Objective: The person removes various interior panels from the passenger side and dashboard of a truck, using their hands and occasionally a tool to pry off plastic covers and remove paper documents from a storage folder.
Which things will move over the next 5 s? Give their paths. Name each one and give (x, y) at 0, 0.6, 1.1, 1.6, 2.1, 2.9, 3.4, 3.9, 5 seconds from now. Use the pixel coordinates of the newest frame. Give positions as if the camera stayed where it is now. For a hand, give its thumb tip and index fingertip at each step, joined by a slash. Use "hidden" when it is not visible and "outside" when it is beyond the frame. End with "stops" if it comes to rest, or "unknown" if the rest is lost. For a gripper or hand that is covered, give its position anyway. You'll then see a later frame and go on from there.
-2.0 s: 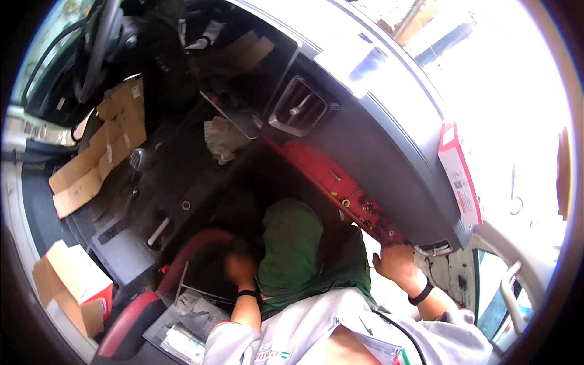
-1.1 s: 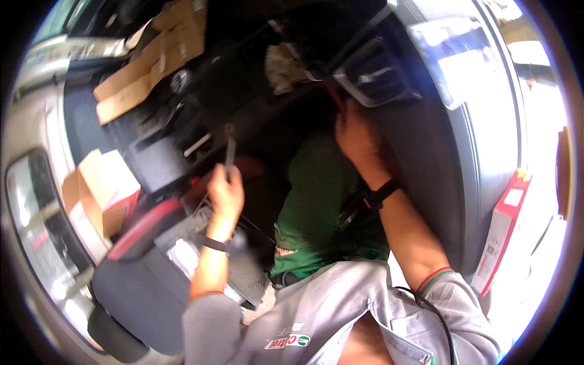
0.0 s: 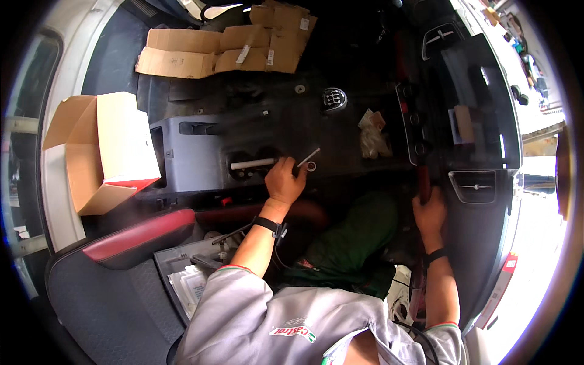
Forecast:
black-handled screwdriver: (300, 164) (412, 216) (415, 253) (402, 272) (393, 289) (393, 302) (412, 311) (411, 312) (348, 196)
left hand: (305, 164)/(296, 167) (411, 223)/(407, 218) (409, 255)/(406, 246) (403, 275)/(405, 268) (390, 287)/(393, 284) (387, 296)/(391, 294) (408, 302)/(412, 296) (415, 305)/(403, 297) (343, 199)/(343, 194)
right hand: (420, 195)/(430, 191) (429, 207)/(425, 199) (463, 237)/(449, 236) (407, 285)/(411, 276) (394, 302)/(395, 295) (396, 312)/(392, 311) (413, 330)/(412, 326) (410, 326)/(414, 326) (417, 278)/(415, 278)

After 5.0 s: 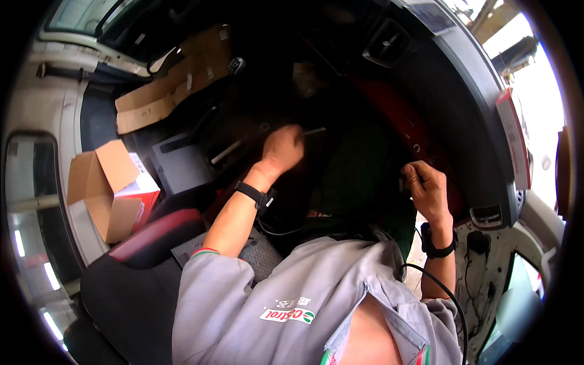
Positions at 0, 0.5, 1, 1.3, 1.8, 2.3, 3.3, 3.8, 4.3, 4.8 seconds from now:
black-handled screwdriver: (305, 133) (223, 132) (224, 140) (224, 142) (225, 140) stops
left hand: (301, 137)/(300, 134) (224, 135)/(219, 136) (225, 142)/(221, 142) (225, 143)/(220, 144) (227, 143)/(221, 144) stops
right hand: (407, 168)/(407, 169) (393, 114)/(394, 110) (397, 123)/(404, 123) (400, 121)/(407, 121) (403, 121)/(410, 121) (404, 123)/(413, 123) (396, 118)/(403, 116) (392, 117)/(399, 115) (394, 117)/(401, 115) (398, 118)/(404, 115)

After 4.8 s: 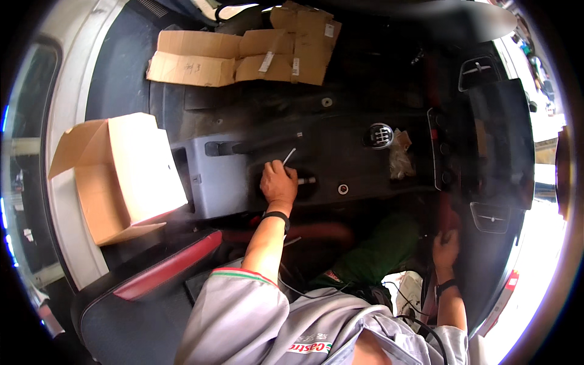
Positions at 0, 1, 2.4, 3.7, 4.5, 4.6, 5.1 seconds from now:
black-handled screwdriver: (285, 162) (290, 157) (293, 158) (301, 174) stops
flattened brown cardboard sheet: (245, 55) (245, 55) (245, 55) (249, 67) (265, 64) (269, 64) (361, 47)
left hand: (287, 167)/(279, 166) (291, 163)/(283, 162) (292, 160)/(287, 154) (296, 176)/(294, 172) stops
right hand: (441, 232)/(447, 234) (445, 227)/(451, 230) (446, 228)/(452, 227) (300, 88)/(298, 69) (288, 82)/(282, 62) (292, 77)/(290, 66) (385, 45)/(392, 40)

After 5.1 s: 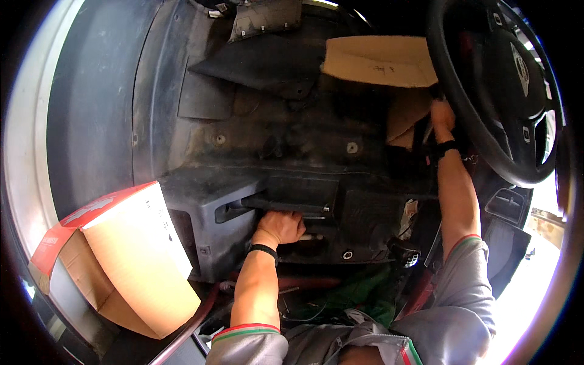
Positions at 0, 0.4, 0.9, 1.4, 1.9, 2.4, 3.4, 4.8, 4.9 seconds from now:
flattened brown cardboard sheet: (400, 80) (362, 71) (344, 86) (348, 94) stops
gray ribbed trim panel with white clips: (266, 17) (266, 17) (266, 17) (266, 17) (266, 17) (266, 17) (266, 17) (247, 38) (246, 39)
left hand: (301, 223)/(297, 212) (302, 223)/(296, 214) (307, 227)/(304, 222) (304, 225)/(299, 221) (297, 218)/(295, 210) (302, 216)/(296, 211) (305, 229)/(304, 219) (304, 225)/(298, 220) (305, 224)/(297, 220)
right hand: (432, 99)/(439, 94) (353, 72)/(363, 46) (274, 85)/(270, 67) (370, 178)/(367, 160) (276, 302)/(272, 289) (250, 96)/(256, 92) (246, 37)/(248, 42) (241, 68)/(238, 75) (240, 73)/(239, 80)

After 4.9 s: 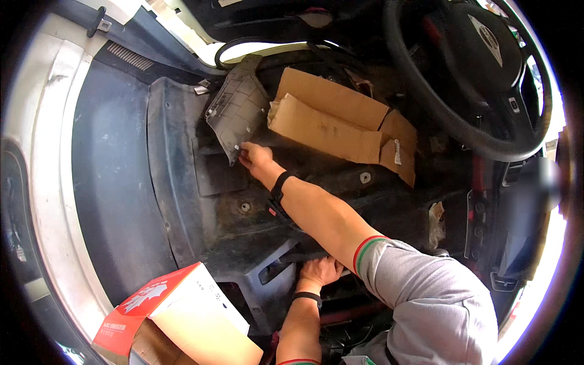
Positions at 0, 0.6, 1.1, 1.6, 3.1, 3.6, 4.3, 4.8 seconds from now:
black-handled screwdriver: hidden hidden (332, 249) hidden hidden hidden hidden (149, 331)
gray ribbed trim panel with white clips: (236, 109) (236, 172) (331, 237) (298, 175) hidden outside (326, 343) (266, 328)
dark gray pointed trim panel: hidden (278, 162) (316, 293) (304, 236) hidden (484, 342) (419, 304) (417, 306)
left hand: (342, 258)/(335, 256) (338, 259)/(332, 242) (326, 254)/(320, 245) unknown
right hand: (242, 140)/(244, 147) (234, 212)/(238, 211) (320, 237)/(329, 236) (331, 178)/(339, 177) outside (411, 356)/(414, 352) (376, 331)/(373, 326) (407, 323)/(406, 318)

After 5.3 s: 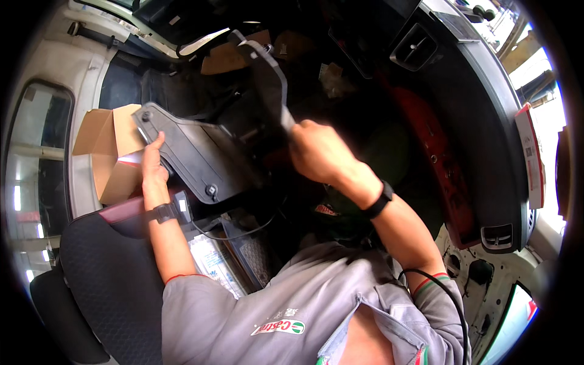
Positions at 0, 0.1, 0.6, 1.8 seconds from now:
black-handled screwdriver: (146, 140) (151, 141) (172, 149) (342, 126)
gray ribbed trim panel with white clips: (201, 157) (201, 160) (204, 178) hidden
dark gray pointed trim panel: (269, 89) (249, 96) (246, 140) hidden
left hand: (163, 130)/(169, 129) (172, 129)/(179, 131) (182, 147)/(185, 153) (344, 134)/(342, 134)
right hand: (298, 146)/(301, 143) (279, 147)/(281, 142) (258, 175)/(256, 169) (532, 239)/(534, 237)

